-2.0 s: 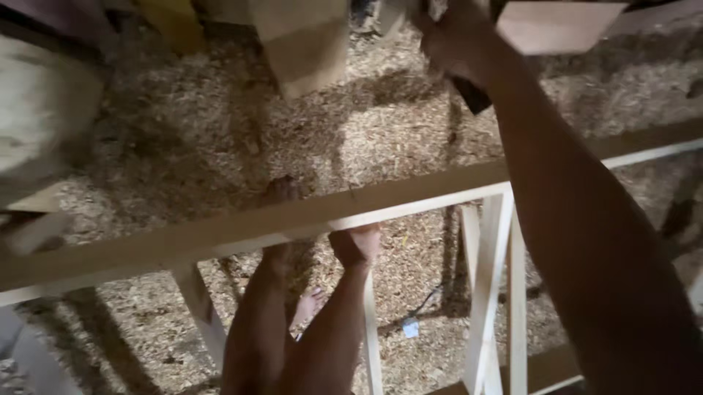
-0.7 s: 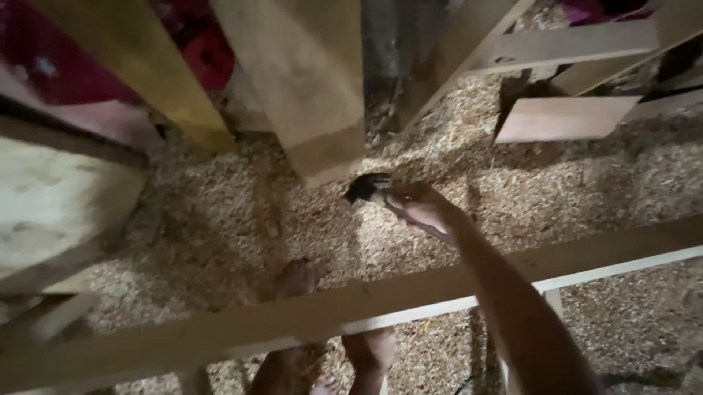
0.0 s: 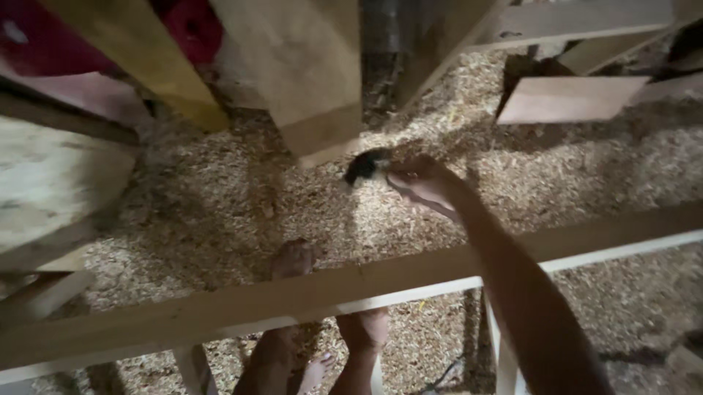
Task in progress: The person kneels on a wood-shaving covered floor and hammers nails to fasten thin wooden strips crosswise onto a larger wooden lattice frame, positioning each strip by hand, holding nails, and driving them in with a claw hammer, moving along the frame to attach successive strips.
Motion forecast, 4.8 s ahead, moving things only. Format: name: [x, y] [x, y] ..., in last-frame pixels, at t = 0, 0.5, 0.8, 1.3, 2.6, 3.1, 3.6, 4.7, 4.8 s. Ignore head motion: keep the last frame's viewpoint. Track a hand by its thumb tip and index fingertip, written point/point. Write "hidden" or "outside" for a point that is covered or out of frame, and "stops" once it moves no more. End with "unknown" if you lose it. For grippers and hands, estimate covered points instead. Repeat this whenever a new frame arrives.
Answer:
claw hammer: [393, 176] [406, 239] [403, 211] [355, 194] [399, 219] [387, 200] [418, 124] [447, 111] [422, 130]
left hand: [380, 291]/[369, 275] [388, 291]/[376, 273] [387, 291]/[373, 277] [385, 285]/[371, 273] [391, 284]/[390, 277] [386, 292]/[387, 279] [389, 288]/[386, 274] [388, 288]/[386, 282] [388, 289]/[382, 274]
right hand: [397, 185]/[386, 186] [408, 223]/[400, 221] [401, 213]/[390, 206] [343, 205]/[339, 200] [387, 191]/[379, 163] [369, 198]/[365, 188] [412, 141]/[410, 106] [426, 126]/[428, 110] [413, 151]/[421, 151]

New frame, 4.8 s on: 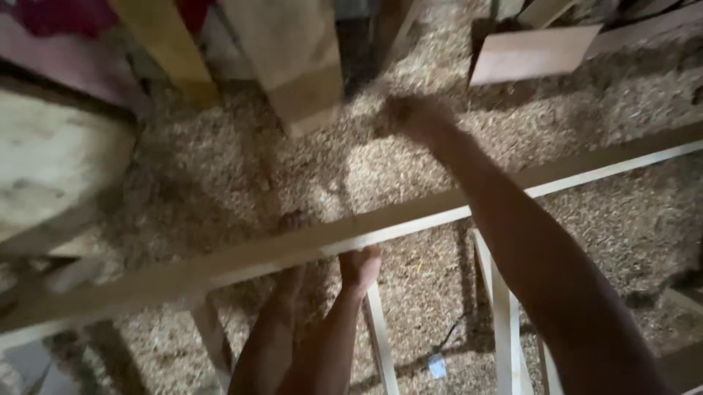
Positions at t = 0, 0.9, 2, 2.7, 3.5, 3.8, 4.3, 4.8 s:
claw hammer: [390, 99] [350, 176] [365, 162] [372, 180] [389, 159] [386, 167] [391, 81] [406, 66]
right hand: [384, 117]/[392, 119] [361, 196]/[329, 186] [366, 155]/[346, 144] [384, 146]/[373, 140] [390, 169]/[381, 138] [386, 174]/[376, 156] [383, 100]/[379, 99] [394, 96]/[391, 91]

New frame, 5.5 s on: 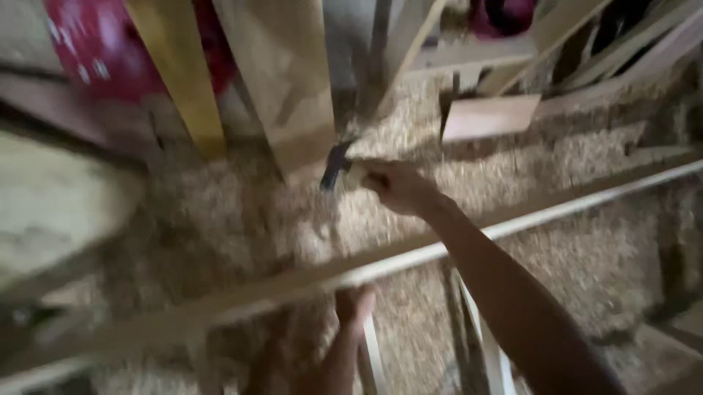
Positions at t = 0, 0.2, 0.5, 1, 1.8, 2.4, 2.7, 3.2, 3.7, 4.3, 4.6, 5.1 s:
claw hammer: [368, 176] [390, 131] [386, 117] [404, 107] [385, 138] [373, 212] [447, 329] outside outside outside outside outside
left hand: [369, 274]/[366, 274] [365, 277]/[363, 277] [365, 281]/[364, 279] [365, 277]/[363, 283] [370, 275]/[364, 268] [363, 283]/[356, 276] [381, 329]/[367, 305] outside outside outside outside outside
right hand: [367, 186]/[356, 168] [376, 156]/[376, 148] [385, 135]/[389, 146] [390, 155]/[392, 141] [373, 163]/[371, 156] [357, 227]/[358, 221] [444, 327]/[435, 322] outside outside outside outside outside

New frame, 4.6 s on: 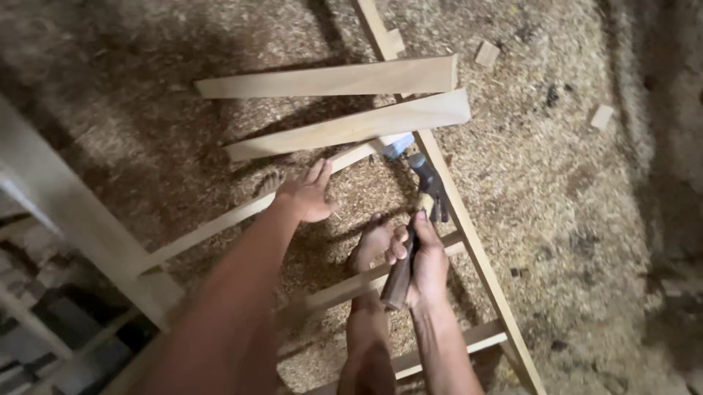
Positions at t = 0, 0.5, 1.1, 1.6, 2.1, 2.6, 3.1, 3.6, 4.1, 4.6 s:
claw hammer: [420, 219] [391, 159] [372, 154] [365, 94] [369, 68] [418, 116] [409, 63] [375, 88] [317, 83] [229, 119]
pale wooden slat: [351, 127] [351, 127] [351, 127] [351, 127] [351, 127] [354, 133] [287, 17] [243, 51] [227, 81] [157, 67]
pale wooden slat: [332, 80] [332, 80] [339, 91] outside outside stops
left hand: [336, 205]/[328, 162] [329, 202]/[330, 165] [325, 116]/[332, 70] outside outside [341, 135]/[347, 122] [274, 49]/outside [253, 60]/[260, 41] [236, 96]/[251, 76] [131, 52]/[151, 49]
right hand: [424, 216]/[412, 220] [391, 154]/[381, 160] [374, 149]/[362, 156] [364, 92]/[354, 99] [369, 66]/[360, 72] [416, 113]/[406, 110] [407, 58]/[397, 65] [368, 75]/[371, 80] [369, 43]/[346, 46] [198, 123]/[228, 123]

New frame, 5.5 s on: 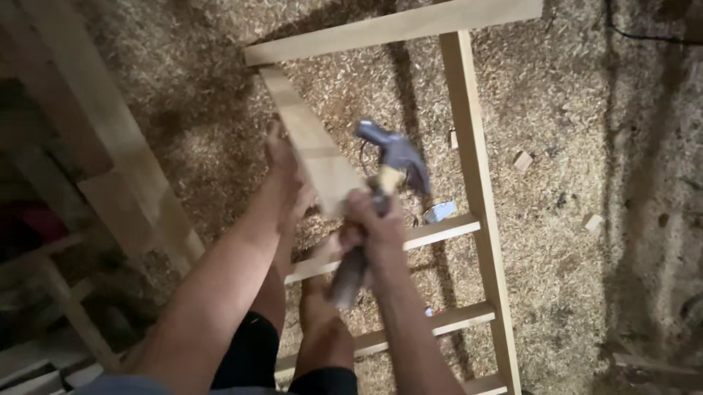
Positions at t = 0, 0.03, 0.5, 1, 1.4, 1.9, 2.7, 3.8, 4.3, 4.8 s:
claw hammer: [379, 197] [370, 196] [328, 171] [446, 197] [479, 200] [444, 190] [419, 192] [404, 142] [403, 147] [400, 149]
pale wooden slat: [313, 148] [305, 144] [276, 133] [349, 137] [351, 177] [358, 178] [339, 181] [402, 128] [413, 130] [410, 130]
left hand: [283, 111]/[307, 111] [281, 111]/[305, 110] [264, 103]/[268, 89] [339, 123]/[346, 118] [349, 185]/[353, 172] [352, 192]/[356, 171] [342, 194]/[346, 172] [406, 122]/[396, 123] [438, 115]/[412, 109] [441, 120]/[419, 106]
right hand: [349, 193]/[364, 188] [341, 193]/[355, 188] [293, 166]/[316, 166] [456, 198]/[444, 197] [519, 183]/[488, 163] [489, 172]/[450, 157] [456, 176]/[416, 172] [437, 116]/[404, 123] [418, 124]/[405, 128] [416, 133]/[402, 136]

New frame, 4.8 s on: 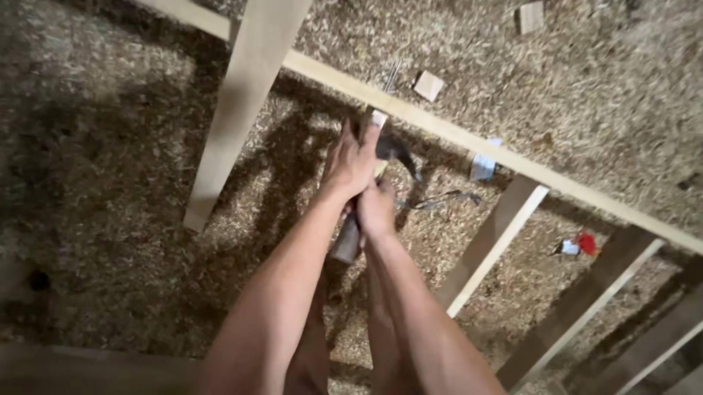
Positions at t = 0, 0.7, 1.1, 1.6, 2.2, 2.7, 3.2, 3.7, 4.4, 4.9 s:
claw hammer: [368, 189] [353, 279] [344, 291] [385, 237] [395, 180] [413, 184] [409, 181] [392, 178] [430, 205] [498, 36]
pale wooden slat: [357, 165] [359, 149] [356, 150] [356, 146] [358, 149] [364, 145] [365, 148] [365, 149] [363, 149] [357, 169]
left hand: [376, 117]/[347, 113] [382, 108]/[365, 113] [375, 107]/[366, 117] [370, 111]/[360, 115] [366, 158]/[365, 158] [369, 158]/[366, 153] [367, 159]/[353, 104] [364, 158]/[358, 97] [359, 165]/[353, 106] [359, 174]/[354, 119]
right hand: [366, 158]/[358, 170] [332, 257]/[328, 267] [312, 261]/[315, 281] [384, 220]/[376, 225] [383, 196]/[393, 186] [398, 200]/[401, 190] [402, 195]/[400, 187] [399, 163]/[385, 168] [429, 192]/[422, 187] [483, 17]/[480, 3]

